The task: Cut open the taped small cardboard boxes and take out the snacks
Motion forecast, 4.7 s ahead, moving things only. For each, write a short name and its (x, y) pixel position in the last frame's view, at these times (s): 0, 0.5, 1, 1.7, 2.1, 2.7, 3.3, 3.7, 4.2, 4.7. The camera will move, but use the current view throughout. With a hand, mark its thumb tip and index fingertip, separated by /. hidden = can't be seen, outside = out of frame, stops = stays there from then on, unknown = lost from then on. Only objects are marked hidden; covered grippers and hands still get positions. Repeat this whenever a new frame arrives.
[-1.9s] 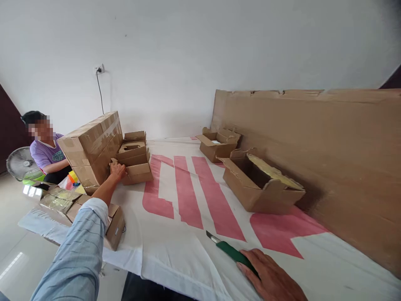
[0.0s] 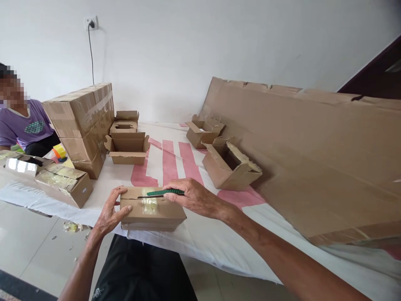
green utility knife: (163, 193) hidden hidden hidden (217, 226) (217, 226) (217, 226) (217, 226) (217, 226) hidden
small taped cardboard box: (151, 208) (151, 208) (151, 206) (155, 208) (155, 213) (155, 211) (163, 214) (163, 213) (163, 211) (159, 216)
red snack bag: hidden hidden hidden (154, 211) (154, 211) (154, 211) (157, 212) (157, 210) (180, 183) (145, 180)
left hand: (130, 206)/(129, 192) (134, 212)/(129, 191) (135, 213)/(128, 190) (132, 213)/(130, 216) (138, 230)/(140, 205) (139, 229)/(134, 182) (150, 231)/(140, 184) (151, 231)/(139, 184) (149, 211)/(133, 175) (143, 175)/(145, 169)

